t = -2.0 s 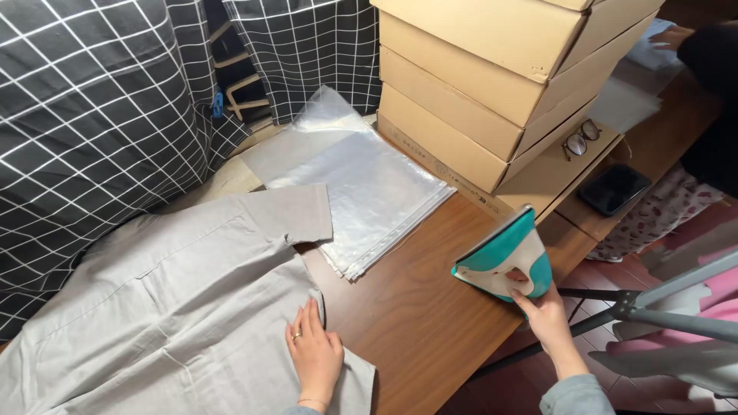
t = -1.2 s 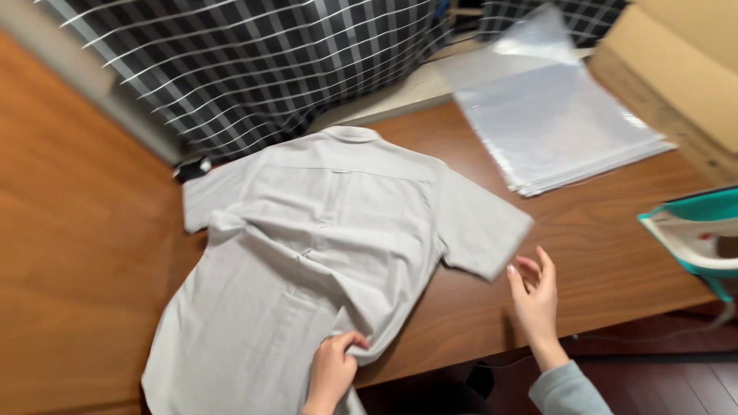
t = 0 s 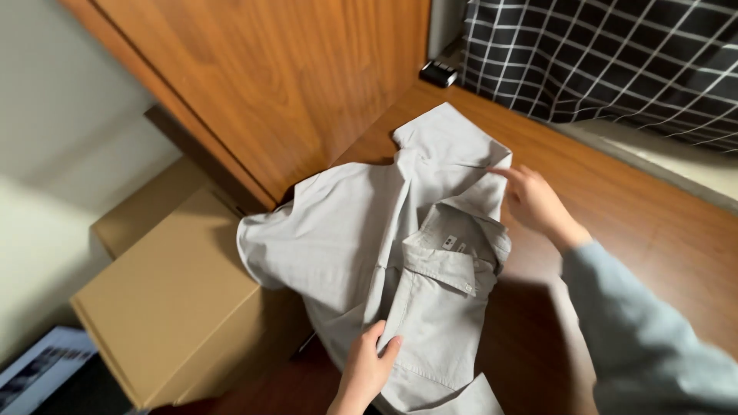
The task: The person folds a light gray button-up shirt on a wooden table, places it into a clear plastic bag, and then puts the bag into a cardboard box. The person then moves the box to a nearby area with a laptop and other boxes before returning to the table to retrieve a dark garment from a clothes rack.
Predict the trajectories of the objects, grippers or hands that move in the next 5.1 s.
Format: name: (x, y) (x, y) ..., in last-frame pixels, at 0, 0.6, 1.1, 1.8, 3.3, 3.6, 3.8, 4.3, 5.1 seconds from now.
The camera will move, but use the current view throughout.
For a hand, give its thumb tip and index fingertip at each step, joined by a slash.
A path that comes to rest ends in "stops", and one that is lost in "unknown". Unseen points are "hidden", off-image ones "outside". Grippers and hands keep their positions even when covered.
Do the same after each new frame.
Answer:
light gray button-up shirt: (386, 254) (404, 289) outside outside (600, 282) (601, 284) (590, 281) (605, 272) (587, 275)
left hand: (399, 336)/(384, 349) (355, 377)/(349, 381) outside (436, 202)/(448, 196) (454, 127)/(451, 121) (588, 167)/(550, 176) (599, 192)/(578, 190) (633, 195)/(624, 183) (438, 156)/(428, 135)
right hand: (520, 191)/(488, 172) (572, 338)/(582, 341) outside outside outside outside (686, 250)/(705, 258) (650, 221)/(669, 209) (623, 231)/(627, 204)

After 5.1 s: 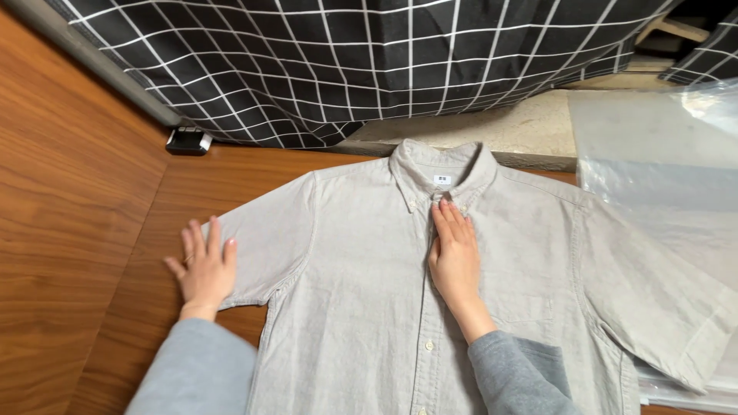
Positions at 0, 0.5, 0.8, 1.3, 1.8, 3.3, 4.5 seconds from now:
light gray button-up shirt: (436, 294) (434, 285) (434, 296) (429, 343) (420, 376) (437, 311) (442, 308)
left hand: (236, 241)/(216, 220) (396, 210)/(386, 178) (394, 233)/(378, 203) (347, 403)/(319, 361) outside (336, 248)/(339, 242) (351, 336)/(312, 298)
right hand: (442, 237)/(432, 208) (488, 207)/(501, 181) (478, 227)/(494, 202) (513, 409)/(534, 376) outside (426, 363)/(445, 318) (369, 303)/(380, 269)

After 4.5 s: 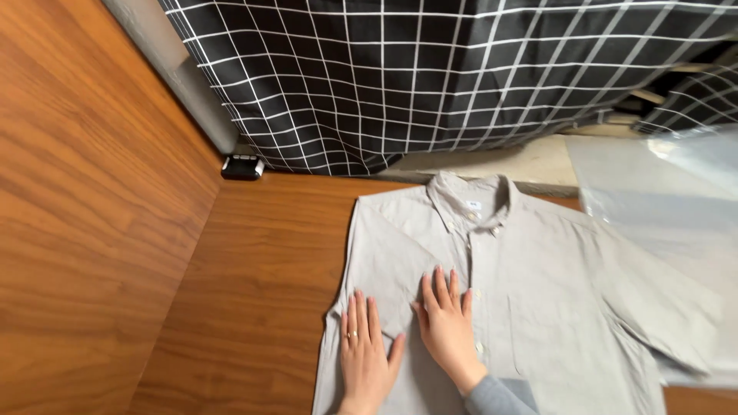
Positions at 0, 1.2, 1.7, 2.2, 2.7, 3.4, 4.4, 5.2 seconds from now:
light gray button-up shirt: (484, 305) (465, 378) (462, 343) (474, 334) (466, 326) (470, 323) (467, 315) outside
left hand: (404, 334)/(371, 297) outside/(336, 390) (516, 362)/(513, 337) (520, 277)/(531, 290) (530, 303)/(524, 298) (586, 317)/(575, 274) (359, 219)/(344, 218) outside
right hand: (415, 305)/(424, 274) outside (692, 339)/(722, 337) (649, 299)/(658, 284) (621, 370)/(598, 325) (574, 282)/(566, 250) (578, 244)/(586, 240) outside

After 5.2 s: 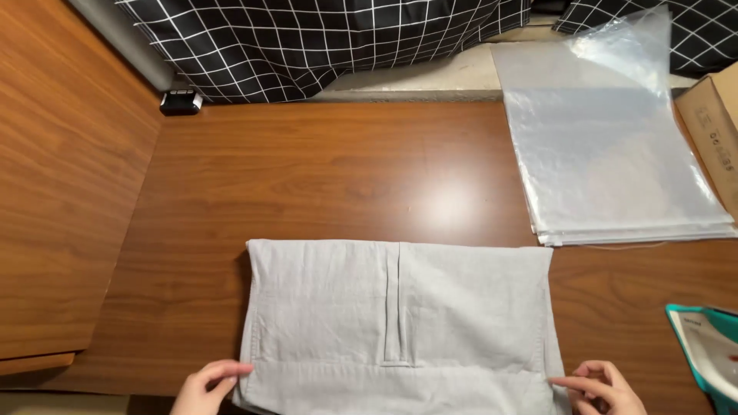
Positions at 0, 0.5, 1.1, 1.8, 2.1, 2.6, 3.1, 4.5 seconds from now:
light gray button-up shirt: (400, 326) (400, 331) (402, 323) (399, 323) (396, 325) (389, 327) (390, 330) (394, 303)
left hand: (234, 373)/(247, 363) (271, 239)/(268, 247) (278, 240)/(264, 245) (345, 268)/(336, 241) (310, 277)/(289, 251) (316, 355)/(290, 317) (369, 405)/(342, 345) (213, 314)/(217, 310)
right hand: (571, 387)/(558, 372) (534, 256)/(536, 260) (503, 276)/(522, 240) (442, 259)/(457, 232) (488, 263)/(504, 240) (518, 348)/(530, 316) (446, 379)/(455, 339) (597, 313)/(586, 303)

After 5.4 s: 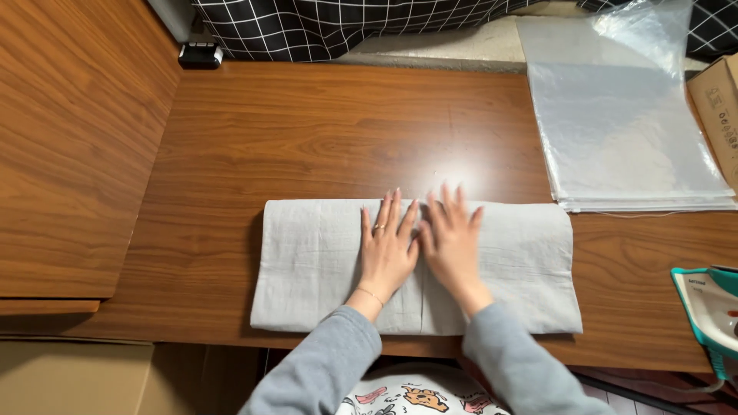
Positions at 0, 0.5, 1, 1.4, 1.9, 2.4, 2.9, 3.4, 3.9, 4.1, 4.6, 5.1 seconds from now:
light gray button-up shirt: (415, 267) (412, 269) (407, 271) (407, 273) (419, 253) (387, 258) (394, 260) (389, 220) (393, 212) (394, 213) (401, 220) (405, 226)
left hand: (419, 239)/(417, 202) (325, 234)/(307, 207) (403, 310)/(395, 271) (315, 292)/(295, 258) (410, 215)/(393, 191) (356, 215)/(338, 222) (298, 309)/(283, 235) (327, 157)/(324, 176) (358, 228)/(328, 243) (368, 219)/(343, 227) (356, 243)/(353, 236) (361, 254)/(356, 249)
right hand: (425, 223)/(431, 196) (506, 230)/(517, 205) (409, 314)/(409, 276) (516, 306)/(532, 274) (480, 321)/(507, 317) (412, 307)/(415, 299) (533, 279)/(530, 274) (464, 159)/(464, 154) (455, 234)/(466, 230) (445, 229)/(447, 238) (454, 233)/(446, 239) (451, 246)/(452, 255)

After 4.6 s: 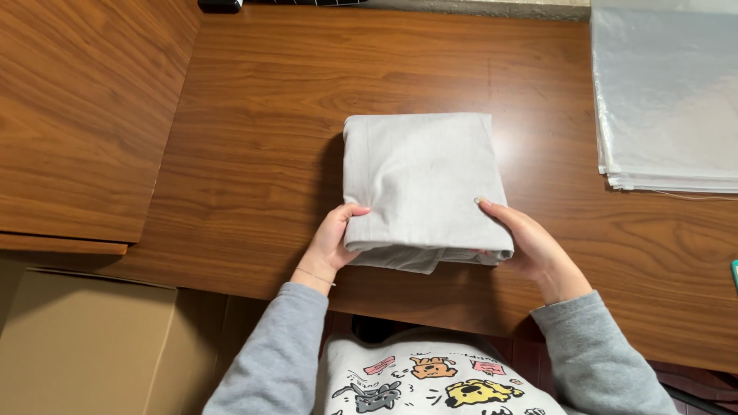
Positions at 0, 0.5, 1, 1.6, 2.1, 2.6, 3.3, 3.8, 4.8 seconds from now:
light gray button-up shirt: (423, 188) (427, 194) (416, 226) (418, 231) (411, 231) (271, 189) (249, 143) stops
left hand: (374, 209)/(372, 201) (378, 220)/(374, 215) (358, 242)/(352, 249) (413, 174)/(402, 141) (412, 251)/(383, 209) (245, 201)/(219, 168) (392, 212)/(391, 168) (463, 171)/(459, 135) (610, 196)/(617, 164)
right hand: (480, 205)/(471, 211) (475, 219)/(475, 228) (472, 257)/(477, 259) (416, 188)/(423, 151) (454, 180)/(472, 151) (274, 208)/(281, 169) (505, 251)/(536, 240) (569, 265)/(604, 252) (604, 217)/(626, 200)

